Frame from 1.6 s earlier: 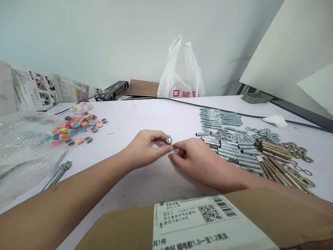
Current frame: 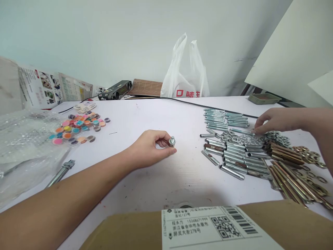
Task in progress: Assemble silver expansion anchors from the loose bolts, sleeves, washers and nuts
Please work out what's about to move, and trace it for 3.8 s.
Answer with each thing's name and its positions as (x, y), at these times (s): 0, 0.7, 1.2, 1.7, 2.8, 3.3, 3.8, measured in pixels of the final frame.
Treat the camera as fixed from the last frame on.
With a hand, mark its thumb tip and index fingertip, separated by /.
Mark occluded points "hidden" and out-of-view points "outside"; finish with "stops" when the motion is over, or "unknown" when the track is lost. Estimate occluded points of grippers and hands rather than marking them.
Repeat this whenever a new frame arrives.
silver hex nut: hidden (187, 134) (175, 138) stops
right hand: (255, 132)/(257, 131) (193, 141)/(191, 138) (180, 144)/(174, 139) (176, 143)/(173, 139) (176, 142)/(173, 133) (182, 132)/(184, 144) (182, 136)/(178, 135)

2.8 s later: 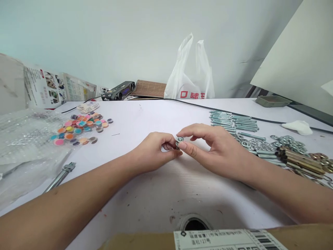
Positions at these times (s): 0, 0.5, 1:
right hand: (183, 146)/(179, 137) (190, 136)/(191, 149) (190, 140)/(184, 139)

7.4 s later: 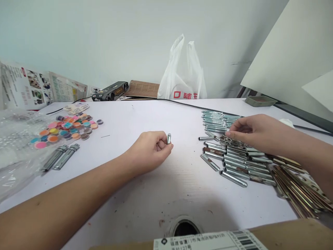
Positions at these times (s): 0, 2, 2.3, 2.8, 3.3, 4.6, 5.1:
silver expansion sleeve: (206, 138) (206, 138) (206, 138) (205, 141) (177, 132) hidden hidden

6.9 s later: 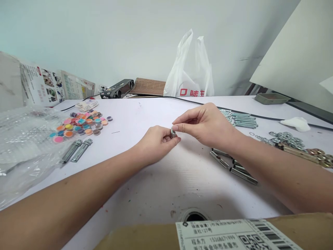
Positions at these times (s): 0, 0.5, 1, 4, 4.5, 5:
right hand: (176, 128)/(173, 127) (173, 134)/(170, 129) (176, 131)/(174, 132) unknown

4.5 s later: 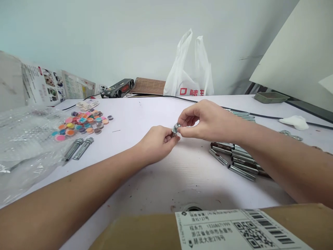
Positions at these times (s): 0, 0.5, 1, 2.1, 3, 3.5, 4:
left hand: (179, 138)/(166, 145) (179, 138)/(169, 146) (179, 138)/(166, 145) (180, 140)/(168, 146) (181, 136)/(171, 145) (181, 138)/(178, 144) (177, 136)/(167, 141)
right hand: (185, 131)/(184, 130) (175, 132)/(178, 131) (177, 122)/(183, 129) (179, 115)/(183, 129) (176, 129)/(176, 134) (180, 131)/(173, 133) (187, 133)/(181, 128)

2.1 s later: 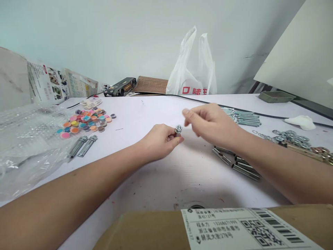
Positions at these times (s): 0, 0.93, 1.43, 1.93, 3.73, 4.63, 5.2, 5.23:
silver threaded bolt: (178, 133) (176, 130) (177, 131) (179, 132) (86, 150) stops
silver expansion sleeve: (177, 135) hidden hidden (177, 134) (85, 152) stops
silver washer: (178, 131) (175, 128) (179, 129) (182, 130) (91, 141) stops
silver hex nut: (178, 128) (177, 125) (180, 126) (184, 128) (92, 140) stops
left hand: (183, 138)/(171, 145) (184, 134)/(174, 144) (184, 136)/(181, 143) (180, 135)/(170, 139) (189, 128)/(184, 133) (198, 123)/(197, 122) (190, 128)/(190, 130) (190, 128)/(190, 129)
right hand: (183, 114)/(187, 128) (179, 127)/(180, 133) (184, 130)/(176, 132) (191, 132)/(184, 126) (230, 127)/(230, 127) (205, 117)/(207, 122) (209, 123)/(212, 122) (206, 121)/(208, 120)

